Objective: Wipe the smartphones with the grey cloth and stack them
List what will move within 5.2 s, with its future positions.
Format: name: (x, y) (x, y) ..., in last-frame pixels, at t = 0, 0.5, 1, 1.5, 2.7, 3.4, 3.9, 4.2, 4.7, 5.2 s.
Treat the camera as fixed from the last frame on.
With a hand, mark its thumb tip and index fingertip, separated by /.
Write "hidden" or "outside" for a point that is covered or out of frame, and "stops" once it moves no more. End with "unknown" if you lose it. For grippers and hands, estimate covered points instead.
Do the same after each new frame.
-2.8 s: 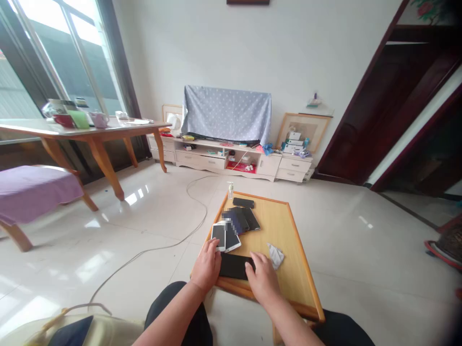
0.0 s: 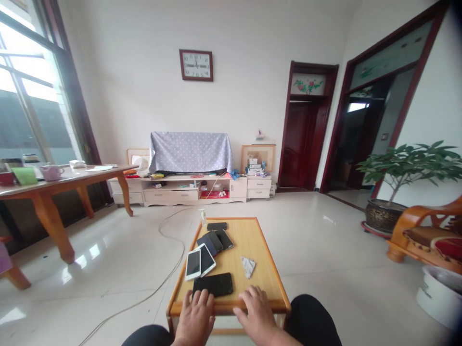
blue-purple smartphone: (213, 285) (213, 285) (216, 286) (237, 284) (232, 280) (235, 277) (235, 276) (231, 282) (234, 281) (234, 278)
small grey cloth: (248, 266) (246, 266) (248, 276) (254, 272) (235, 272) (220, 282) (218, 282) (230, 277) (231, 278) (244, 273)
left hand: (213, 317)/(214, 301) (199, 284)/(199, 280) (202, 287)/(200, 283) (223, 296)/(221, 278) (227, 295)/(219, 274) (223, 291)/(217, 272) (219, 295)/(216, 274) (224, 299)/(216, 277) (229, 304)/(218, 282) (227, 299)/(221, 278)
right hand: (240, 308)/(242, 304) (253, 270)/(248, 266) (255, 278)/(256, 282) (259, 270)/(257, 272) (237, 282)/(235, 276) (225, 280)/(219, 277) (218, 290)/(212, 285) (233, 284)/(229, 282) (232, 297)/(229, 286) (247, 282)/(245, 278)

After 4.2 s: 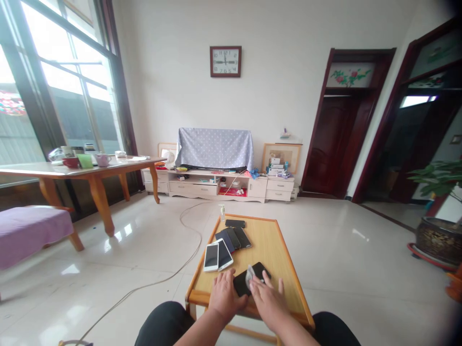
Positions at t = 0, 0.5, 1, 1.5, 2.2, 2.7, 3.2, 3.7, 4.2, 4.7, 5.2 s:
blue-purple smartphone: (248, 280) (250, 280) (251, 278) (252, 277) (250, 275) (249, 276) (246, 275) (254, 278) (263, 266) (265, 263) (258, 262)
small grey cloth: (250, 276) (251, 277) (265, 274) (275, 275) (268, 269) (266, 267) (254, 267) (269, 266) (271, 278) (265, 268) (264, 259)
left hand: (243, 297)/(235, 272) (248, 303)/(237, 278) (246, 297)/(241, 275) (243, 293)/(247, 286) (242, 290)/(239, 272) (243, 291)/(238, 272) (242, 289)/(238, 272) (246, 288)/(247, 276) (258, 272)/(259, 269) (263, 278)/(255, 262) (255, 277)/(250, 259)
right hand: (254, 284)/(248, 280) (252, 296)/(247, 284) (267, 284)/(264, 279) (276, 279)/(275, 276) (267, 275)/(264, 272) (257, 276)/(256, 270) (247, 277)/(243, 269) (266, 277)/(262, 265) (274, 276)/(272, 281) (270, 269)/(266, 269) (266, 261)/(266, 264)

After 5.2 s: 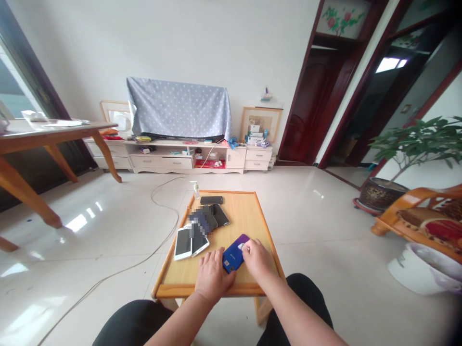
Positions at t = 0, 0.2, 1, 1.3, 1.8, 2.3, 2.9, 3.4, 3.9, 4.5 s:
small grey cloth: (242, 247) (233, 251) (223, 249) (234, 230) (237, 233) (238, 245) (234, 238) (234, 229) (243, 239) (243, 244)
left hand: (232, 271)/(225, 250) (230, 269)/(224, 250) (227, 265)/(222, 250) (227, 267)/(222, 250) (228, 262)/(224, 248) (229, 263)/(224, 249) (227, 263)/(223, 249) (227, 263)/(224, 249) (229, 262)/(226, 250) (229, 266)/(226, 255)
right hand: (245, 249)/(244, 252) (241, 248)/(241, 252) (228, 245)/(228, 248) (235, 232)/(234, 234) (240, 235)/(239, 238) (243, 247)/(243, 250) (235, 246)/(229, 241) (232, 240)/(228, 234) (240, 252)/(236, 240) (242, 259)/(236, 249)

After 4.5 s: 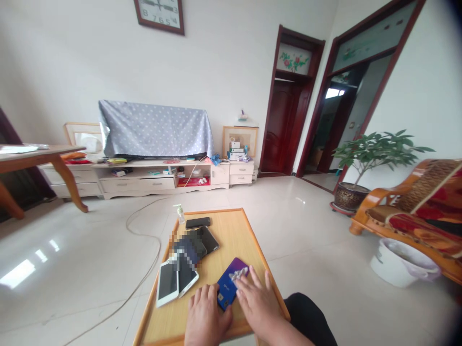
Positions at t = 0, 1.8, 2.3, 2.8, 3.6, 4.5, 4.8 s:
blue-purple smartphone: (231, 283) hidden (243, 312) (241, 320) (240, 325) (235, 326) (242, 328)
small grey cloth: (239, 275) (256, 283) (256, 300) (249, 307) (231, 341) (249, 301) (257, 302)
right hand: (239, 295)/(232, 282) (256, 303)/(249, 286) (258, 325)/(249, 303) (251, 327)/(244, 304) outside/(223, 337) (245, 344)/(243, 302) outside/(250, 302)

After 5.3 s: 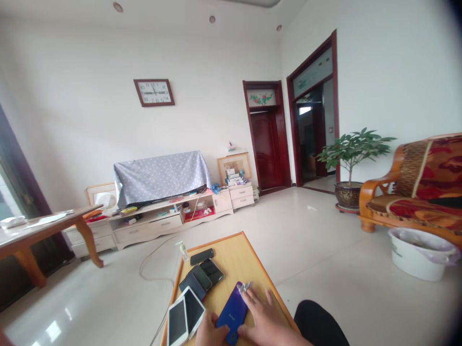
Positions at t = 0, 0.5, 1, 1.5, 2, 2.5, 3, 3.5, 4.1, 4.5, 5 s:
blue-purple smartphone: (234, 313) (233, 299) (230, 296) (219, 300) (218, 297) (216, 293) (221, 291) (219, 287) (217, 281) (217, 299) (216, 287)
small grey cloth: (244, 287) (228, 302) (222, 296) (223, 285) (238, 277) (231, 280) (217, 294) (235, 276) (219, 299) (232, 283) (221, 298)
left hand: (227, 328)/(218, 322) (230, 317)/(225, 316) (223, 313)/(223, 309) (215, 309)/(214, 305) (208, 307)/(207, 303) stops
right hand: (241, 328)/(241, 287) (229, 322)/(223, 303) (224, 295)/(219, 298) (224, 284)/(222, 289) (235, 277)/(239, 278) (229, 283)/(232, 287) (218, 289)/(220, 292) (232, 270)/(233, 276) (217, 296)/(215, 296) (234, 292)/(224, 283) (224, 293)/(226, 297)

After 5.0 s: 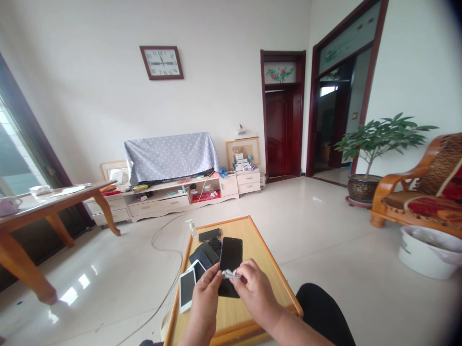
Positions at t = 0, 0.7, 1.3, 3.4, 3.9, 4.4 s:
blue-purple smartphone: (230, 266) (234, 276) (235, 278) (230, 236) (233, 221) (233, 222)
small grey cloth: (231, 275) (242, 244) (231, 263) (247, 284) stops
left hand: (225, 273)/(224, 265) (229, 279)/(228, 270) (230, 281)/(229, 272) (228, 262)/(229, 257) unknown
right hand: (238, 272)/(240, 276) (243, 251)/(243, 254) (236, 265)/(237, 271) (230, 242)/(238, 232) (234, 226)/(239, 221) (232, 226)/(239, 223)

